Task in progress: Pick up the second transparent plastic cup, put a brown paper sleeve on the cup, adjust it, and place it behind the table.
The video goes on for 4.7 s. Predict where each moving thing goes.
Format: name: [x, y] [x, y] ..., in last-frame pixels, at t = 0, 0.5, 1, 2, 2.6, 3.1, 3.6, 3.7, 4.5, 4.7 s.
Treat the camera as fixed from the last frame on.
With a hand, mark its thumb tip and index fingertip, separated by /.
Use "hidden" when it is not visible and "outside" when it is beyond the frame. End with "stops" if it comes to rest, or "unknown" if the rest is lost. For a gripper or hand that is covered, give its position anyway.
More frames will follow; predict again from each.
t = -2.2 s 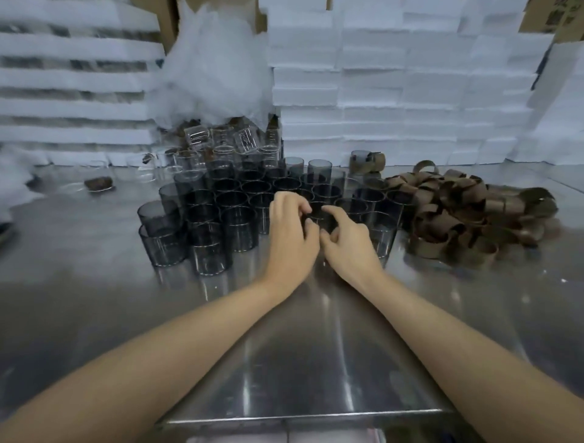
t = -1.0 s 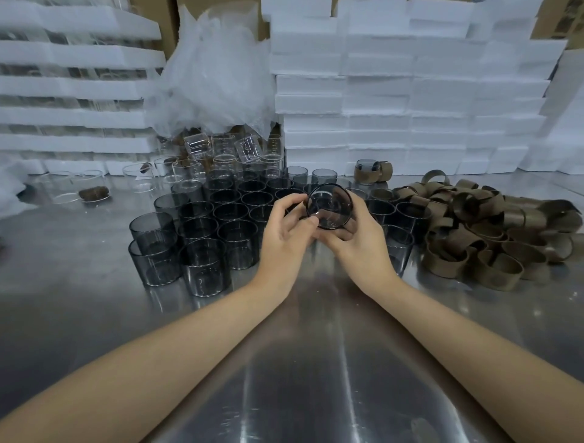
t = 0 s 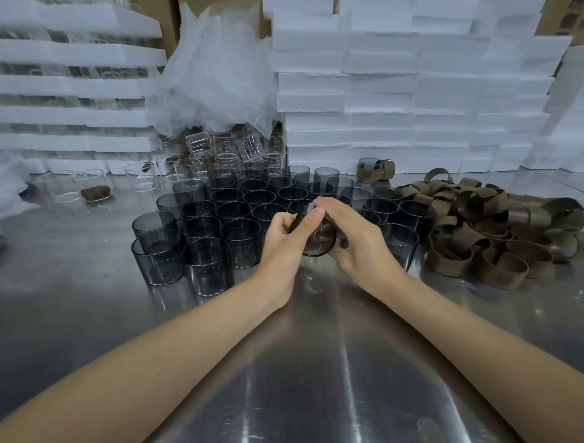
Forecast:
smoky transparent plastic cup: [314, 232] [319, 218] [332, 206] [324, 223] [315, 224] [313, 229] [324, 223] [323, 225] [333, 231] [316, 233]
left hand: [326, 212]/[303, 227] [340, 239]/[311, 202] [321, 218]/[315, 187] [327, 217]/[323, 193] [347, 228]/[325, 202] [294, 195]/[321, 200] [326, 213]/[327, 190] [313, 204]/[325, 190] [345, 238]/[315, 184] [342, 241]/[301, 184]
right hand: [322, 240]/[318, 200] [317, 241]/[314, 205] [315, 237]/[324, 197] [337, 209]/[306, 234] [326, 211]/[305, 237] [325, 214]/[304, 242] [335, 208]/[304, 232] [334, 209]/[307, 237] [327, 250]/[339, 238] [312, 264]/[334, 243]

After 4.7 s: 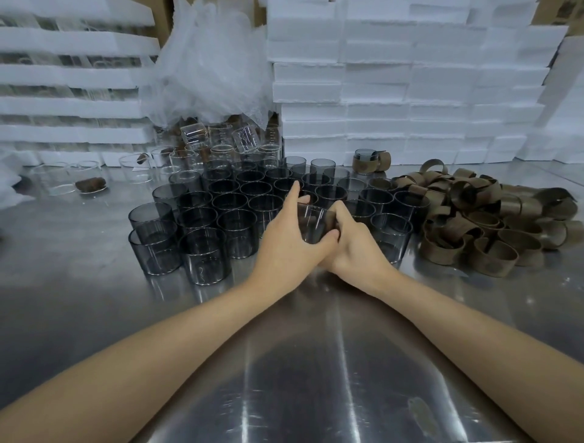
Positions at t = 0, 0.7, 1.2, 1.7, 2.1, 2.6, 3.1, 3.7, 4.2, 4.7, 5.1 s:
smoky transparent plastic cup: [312, 223] [298, 205] [315, 218] [321, 219] [322, 221] [312, 211] [312, 230] [315, 226] [326, 223] [306, 215] [316, 221]
brown paper sleeve: hidden hidden hidden hidden hidden hidden hidden [446, 184] [375, 165] [359, 186] [353, 187]
brown paper sleeve: hidden hidden hidden hidden hidden hidden hidden [441, 208] [372, 205] [355, 219] [347, 222]
left hand: [337, 230]/[297, 175] [290, 183]/[291, 193] [306, 207]/[317, 208] [295, 204]/[305, 204] [298, 198]/[316, 209] [338, 210]/[313, 169] [306, 195]/[327, 200] [310, 239]/[327, 201] [324, 216]/[330, 196] [313, 201]/[310, 192] [349, 224]/[324, 195]
right hand: [308, 253]/[330, 233] [317, 239]/[325, 174] [298, 243]/[322, 177] [304, 251]/[312, 191] [302, 243]/[307, 214] [301, 239]/[338, 252] [442, 204]/[445, 208] [460, 179]/[449, 173] [393, 158]/[384, 145] [359, 178]/[364, 166] [364, 178]/[347, 185]

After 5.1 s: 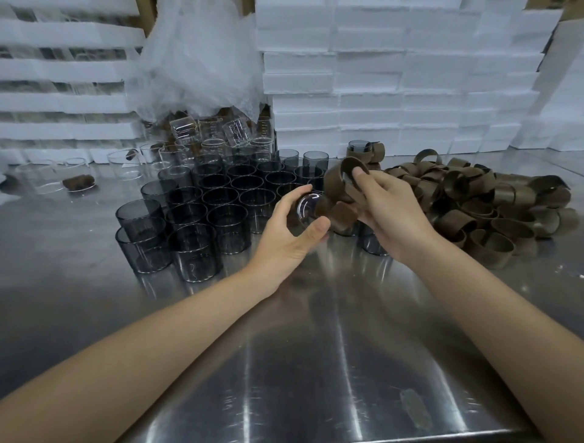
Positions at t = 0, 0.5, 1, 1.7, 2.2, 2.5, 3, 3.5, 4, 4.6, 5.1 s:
smoky transparent plastic cup: [308, 215] [309, 220] [317, 223] [309, 222] [287, 201] [298, 203] [311, 210] [302, 203] [311, 197] [312, 203] [313, 204]
brown paper sleeve: [345, 179] [340, 188] [342, 187] [364, 170] [326, 200] [358, 164] [322, 207] [304, 206] [311, 204] stops
brown paper sleeve: [337, 215] [319, 209] [323, 207] [340, 211] [403, 260] stops
left hand: [340, 216]/[316, 187] [328, 219]/[318, 198] [325, 216]/[324, 201] [324, 228]/[321, 199] [292, 201]/[285, 174] [291, 211]/[297, 180] [319, 203]/[313, 188] [293, 216]/[300, 180] [300, 204]/[298, 167] [303, 199]/[296, 183] [299, 211]/[291, 187]
right hand: [356, 169]/[339, 177] [349, 171]/[335, 166] [353, 166]/[337, 166] [374, 159]/[354, 172] [344, 182]/[324, 178] [372, 154]/[370, 125] [318, 191]/[315, 180] [312, 204]/[309, 177] [323, 204]/[329, 174] [324, 206]/[326, 179] [329, 205]/[327, 179]

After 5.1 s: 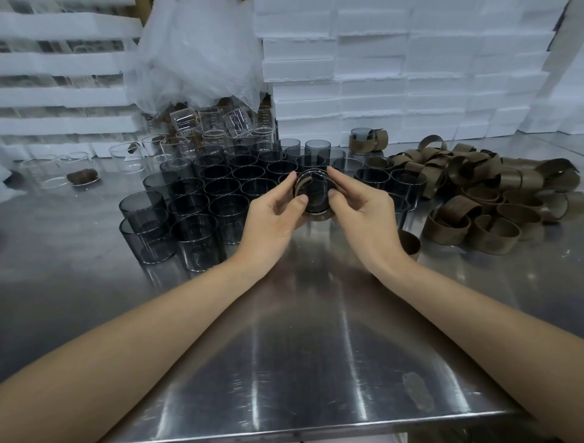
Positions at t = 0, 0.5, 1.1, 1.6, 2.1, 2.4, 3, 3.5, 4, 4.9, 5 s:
smoky transparent plastic cup: [315, 192] [318, 189] [316, 179] [320, 189] [322, 191] [321, 190] [303, 204] [313, 179] [315, 188] [314, 196] [313, 197]
brown paper sleeve: [315, 195] [319, 195] [316, 184] [320, 198] [322, 199] [321, 200] [296, 202] [313, 179] [315, 189] [314, 196] [313, 197]
left hand: [300, 200]/[292, 175] [299, 196]/[292, 169] [309, 186]/[293, 161] [303, 172]/[321, 177] [300, 178]/[322, 182] [299, 178]/[323, 182] [301, 185]/[297, 170] [323, 210]/[289, 157] [316, 214]/[292, 174] [318, 223]/[290, 191] [318, 224]/[291, 191]
right hand: [330, 193]/[328, 166] [338, 192]/[334, 162] [332, 178]/[333, 163] [341, 162]/[310, 172] [342, 161]/[309, 173] [346, 164]/[312, 173] [295, 208]/[310, 189] [331, 174]/[298, 183] [319, 213]/[334, 163] [319, 224]/[338, 189] [318, 223]/[338, 189]

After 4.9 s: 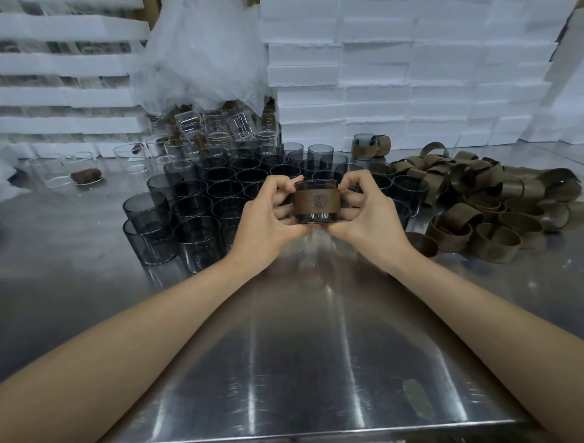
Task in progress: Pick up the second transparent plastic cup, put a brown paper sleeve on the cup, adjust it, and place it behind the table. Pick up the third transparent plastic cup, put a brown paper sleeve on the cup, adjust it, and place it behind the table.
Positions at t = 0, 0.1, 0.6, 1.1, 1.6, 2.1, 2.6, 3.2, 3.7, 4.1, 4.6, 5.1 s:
smoky transparent plastic cup: [317, 201] [316, 201] [317, 202] [364, 125] [375, 147] [370, 149] stops
brown paper sleeve: [317, 201] [316, 201] [317, 202] [363, 126] [375, 151] [370, 154] stops
smoky transparent plastic cup: [350, 210] [350, 210] [350, 210] [350, 210] [350, 210] [350, 210] [350, 210] [351, 202] [324, 190] [324, 179] [328, 186] [319, 199]
left hand: [320, 227]/[293, 195] [320, 228]/[294, 195] [321, 228]/[296, 194] [359, 151]/[347, 115] [359, 145]/[365, 148] [347, 149]/[354, 153] [335, 161]/[356, 160] [314, 213]/[321, 203] [302, 176]/[320, 184] [301, 175]/[318, 172] [302, 184]/[314, 181] [305, 177]/[310, 189]
right hand: [322, 228]/[341, 194] [320, 228]/[341, 194] [321, 228]/[340, 194] [368, 117]/[375, 115] [376, 145]/[381, 141] [374, 154]/[380, 152] [351, 139]/[331, 125] [348, 205]/[334, 175] [318, 189]/[310, 165] [303, 204]/[345, 152] [304, 207]/[326, 162] [309, 218]/[310, 173]

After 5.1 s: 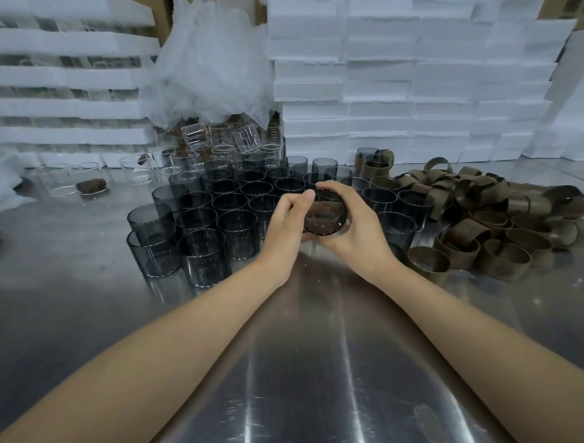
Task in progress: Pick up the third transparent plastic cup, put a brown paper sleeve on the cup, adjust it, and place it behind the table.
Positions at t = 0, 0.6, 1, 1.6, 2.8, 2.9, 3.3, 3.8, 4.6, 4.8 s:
smoky transparent plastic cup: [324, 213] [321, 217] [332, 204] [333, 204] [326, 204] [326, 205] [315, 205] [315, 208] [321, 206] [331, 204]
left hand: [311, 192]/[315, 203] [340, 210]/[316, 206] [339, 226]/[326, 208] [311, 191]/[322, 202] [308, 182]/[323, 176] [295, 180]/[319, 177] [338, 201]/[322, 182] [313, 181]/[324, 189] [289, 185]/[299, 166] [299, 198]/[303, 170]
right hand: [314, 232]/[317, 187] [312, 232]/[313, 190] [317, 223]/[323, 188] [318, 231]/[323, 188] [340, 188]/[320, 222] [339, 189]/[315, 219] [332, 190]/[301, 214] [331, 194]/[311, 223] [315, 203]/[305, 211] [307, 220]/[337, 192]

